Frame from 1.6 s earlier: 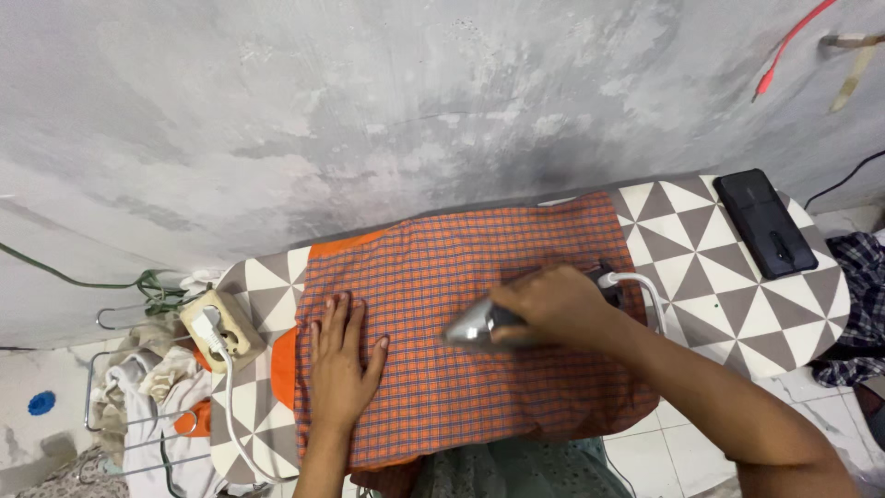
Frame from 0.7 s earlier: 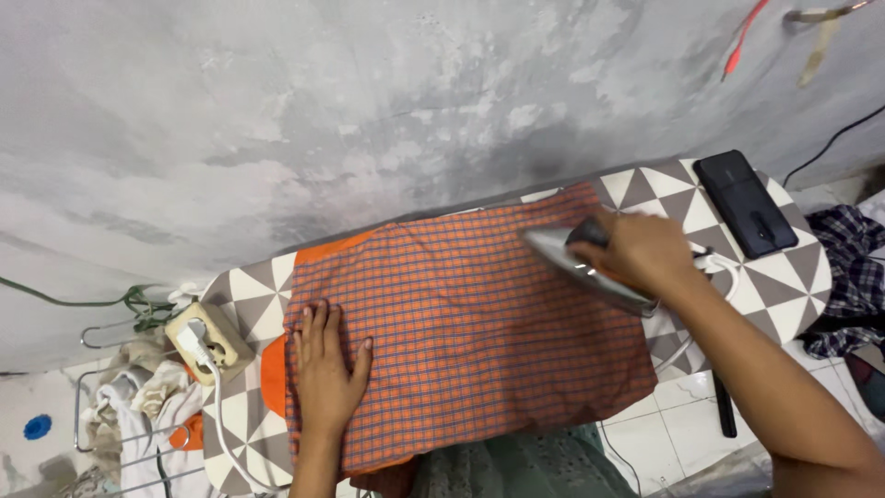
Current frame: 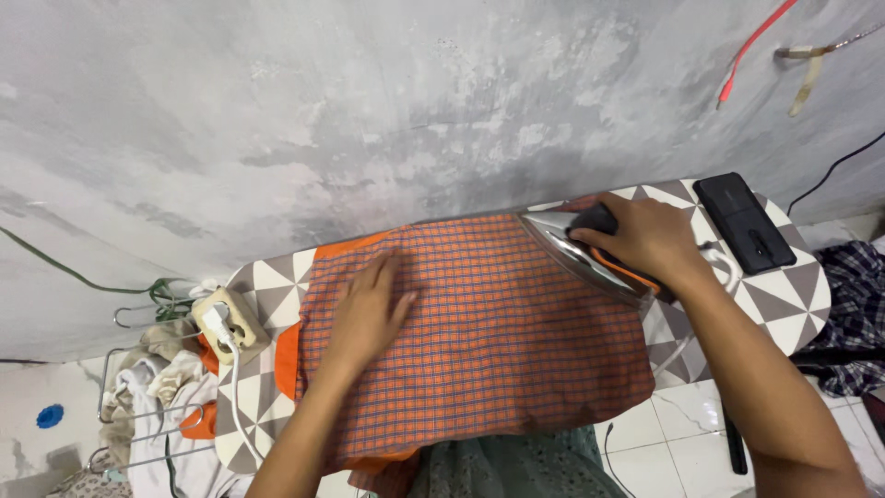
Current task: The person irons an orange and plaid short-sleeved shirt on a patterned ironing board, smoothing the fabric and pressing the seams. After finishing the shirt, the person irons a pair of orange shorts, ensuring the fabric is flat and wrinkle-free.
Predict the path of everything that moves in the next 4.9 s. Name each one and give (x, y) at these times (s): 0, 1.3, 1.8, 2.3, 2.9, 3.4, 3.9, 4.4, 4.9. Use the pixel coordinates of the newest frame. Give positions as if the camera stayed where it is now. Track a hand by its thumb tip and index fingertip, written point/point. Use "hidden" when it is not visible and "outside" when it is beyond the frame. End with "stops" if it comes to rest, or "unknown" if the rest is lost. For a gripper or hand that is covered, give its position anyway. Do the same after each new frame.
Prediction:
gray and orange clothes iron: (597, 250) (607, 220) (551, 200) (486, 238) (492, 230) (563, 226) (619, 231) (711, 228) (753, 261)
left hand: (412, 295)/(394, 256) (415, 219)/(408, 224) (402, 216)/(398, 225) (384, 224)/(385, 223) (386, 224)/(383, 230) (390, 223)/(386, 230) (393, 221)/(389, 227) (393, 217)/(389, 222) (442, 237)/(431, 216)
right hand: (573, 237)/(599, 211) (581, 207)/(610, 188) (533, 188)/(572, 176) (452, 232)/(475, 206) (463, 215)/(489, 197) (538, 201)/(568, 188) (595, 197)/(632, 190) (735, 197)/(754, 216) (802, 281)/(783, 284)

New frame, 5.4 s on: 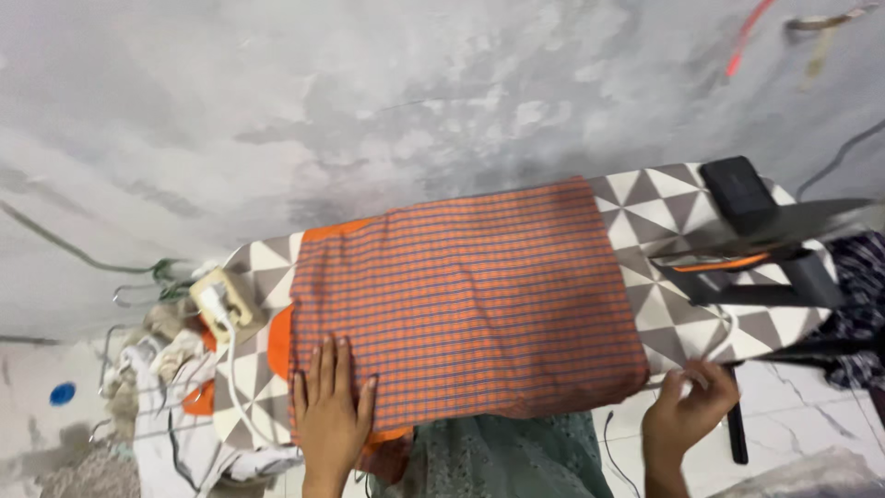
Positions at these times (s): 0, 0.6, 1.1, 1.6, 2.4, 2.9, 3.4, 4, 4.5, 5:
gray and orange clothes iron: (754, 260) (754, 260) (754, 260) (754, 260) (754, 260) (754, 260) (754, 260) (754, 260) (754, 260) (733, 248)
orange and plaid short-sleeved shirt: (463, 307) (457, 323) (439, 285) (450, 287) stops
left hand: (372, 379)/(341, 340) (341, 471)/(331, 463) (241, 310)/(224, 277) (302, 344)/(271, 316) (295, 400)/(257, 354) (298, 394)/(254, 379) (397, 392)/(387, 348) (409, 389)/(438, 353) (536, 398)/(544, 343) (514, 353)/(506, 301)
right hand: (673, 374)/(706, 369) (621, 403)/(654, 379) (635, 288)/(620, 264) (610, 292)/(622, 289) (647, 331)/(659, 319) (632, 322)/(655, 307) (571, 363)/(563, 328) (602, 346)/(582, 327) (735, 342)/(772, 343) (753, 270)/(778, 264)

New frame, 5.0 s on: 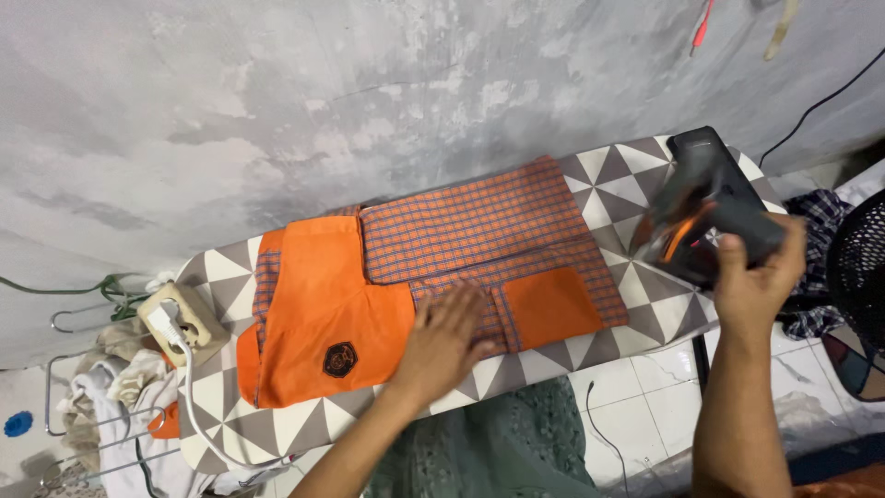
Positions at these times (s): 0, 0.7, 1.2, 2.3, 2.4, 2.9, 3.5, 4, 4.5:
gray and orange clothes iron: (698, 221) (565, 275) (579, 267) (482, 295) (479, 299) (486, 296) (481, 295) (480, 301) (490, 313)
left hand: (492, 347)/(479, 294) (477, 364)/(419, 287) (476, 362)/(426, 289) (401, 346)/(382, 300) stops
right hand: (719, 242)/(743, 233) (531, 280)/(547, 250) (543, 269)/(575, 250) (451, 303)/(468, 273) (453, 316)/(467, 283) (457, 315)/(467, 273) (450, 304)/(466, 269) (451, 327)/(455, 289) (473, 354)/(477, 319)

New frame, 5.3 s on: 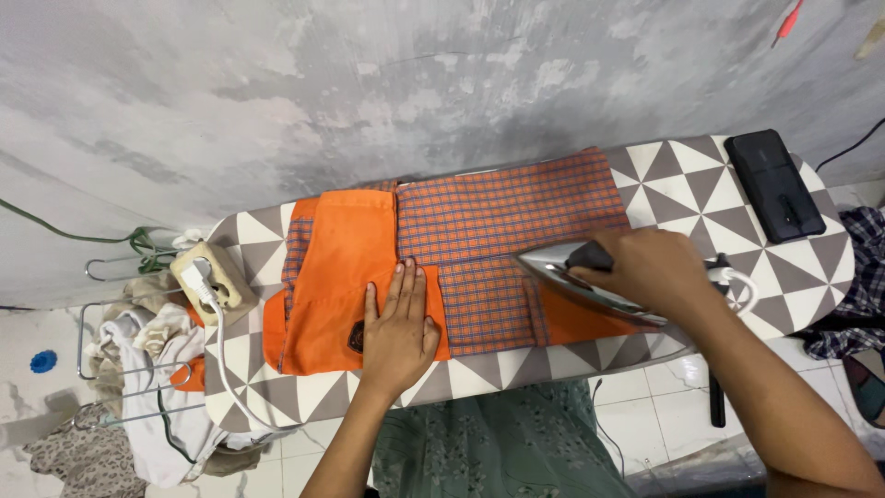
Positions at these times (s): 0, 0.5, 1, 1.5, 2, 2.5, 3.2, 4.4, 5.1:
gray and orange clothes iron: (608, 278) (611, 306) (546, 324) (538, 327) (548, 329) (628, 328) (657, 299) (406, 294) (378, 300)
left hand: (427, 320)/(416, 272) (421, 317)/(416, 271) (423, 315)/(417, 272) (425, 314)/(416, 272) (425, 314)/(416, 272) (424, 311)/(415, 269) (532, 371)/(546, 332) (287, 359)/(261, 347) (275, 356)/(254, 352)
right hand: (572, 276)/(596, 246) (583, 324)/(602, 293) (517, 363)/(536, 330) (507, 367)/(519, 333) (524, 372)/(537, 335) (593, 342)/(616, 314) (621, 297)/(653, 267) (378, 314)/(393, 272) (359, 327)/(369, 285)

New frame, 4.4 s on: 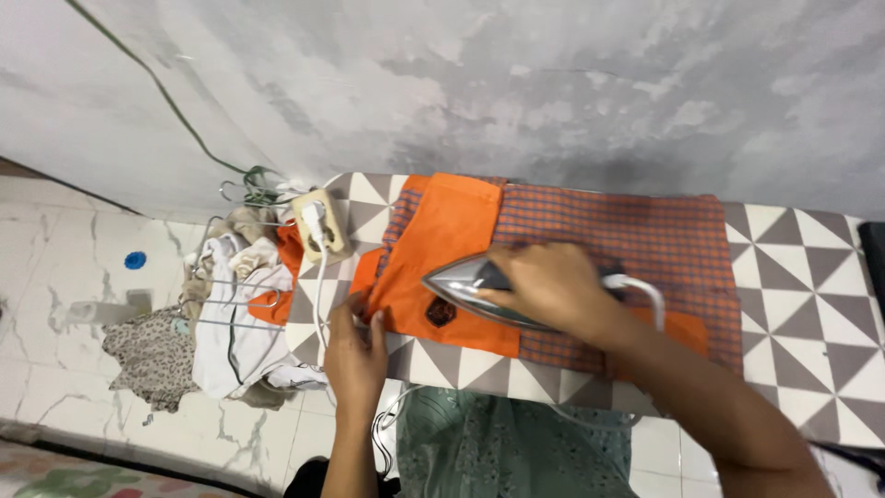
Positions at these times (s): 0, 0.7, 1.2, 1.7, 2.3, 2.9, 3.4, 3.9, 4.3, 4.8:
gray and orange clothes iron: (509, 288) (474, 284) (457, 289) (451, 302) (499, 325) (470, 293) (461, 285) (514, 268) (421, 299) (422, 297)
orange and plaid short-sleeved shirt: (550, 274) (548, 277) (547, 280) (545, 281) (540, 280) (527, 278) (531, 280) (528, 278) (520, 279) (515, 279)
left hand: (378, 313)/(360, 294) (365, 307)/(348, 297) (365, 312)/(343, 288) (361, 316)/(343, 291) (358, 314)/(342, 292) (357, 309)/(340, 294) (362, 311)/(343, 297) (361, 310)/(338, 292) (346, 325)/(331, 310) (354, 321)/(350, 320)
right hand: (479, 299)/(501, 265) (455, 305)/(473, 270) (440, 315)/(453, 278) (438, 343)/(445, 307) (490, 366)/(490, 326) (457, 318)/(471, 287) (438, 284)/(462, 253) (487, 264)/(509, 240) (403, 313)/(421, 279) (411, 322)/(421, 287)

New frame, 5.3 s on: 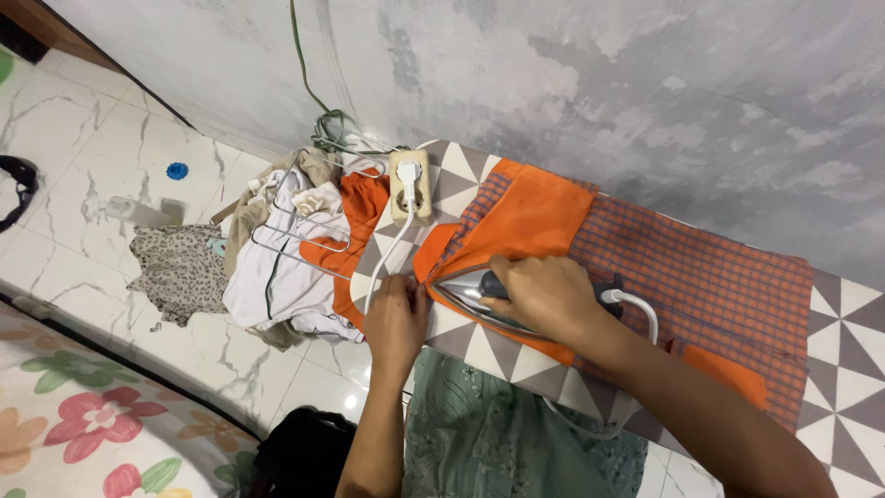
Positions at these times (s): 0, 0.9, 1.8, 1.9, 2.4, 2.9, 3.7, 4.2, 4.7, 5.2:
gray and orange clothes iron: (514, 296) (643, 305) outside outside outside stops
orange and plaid short-sleeved shirt: (611, 300) (632, 310) (664, 310) (664, 310) (664, 310) (620, 301) (632, 309) stops
left hand: (423, 286)/(411, 291) (428, 289)/(418, 287) (545, 345)/(542, 300) (553, 348)/(545, 316) (477, 283)/(497, 286) (450, 260)/(489, 259) (435, 289)/(468, 288) (410, 322)/(416, 311) (464, 345)/(495, 313) (447, 321)/(467, 300)
right hand: (483, 304)/(509, 277) (598, 286)/(618, 270) outside outside outside (563, 178)/(569, 151) (655, 337)/(679, 304) (708, 350)/(730, 321) (647, 431)/(677, 393) (676, 419)/(677, 403)

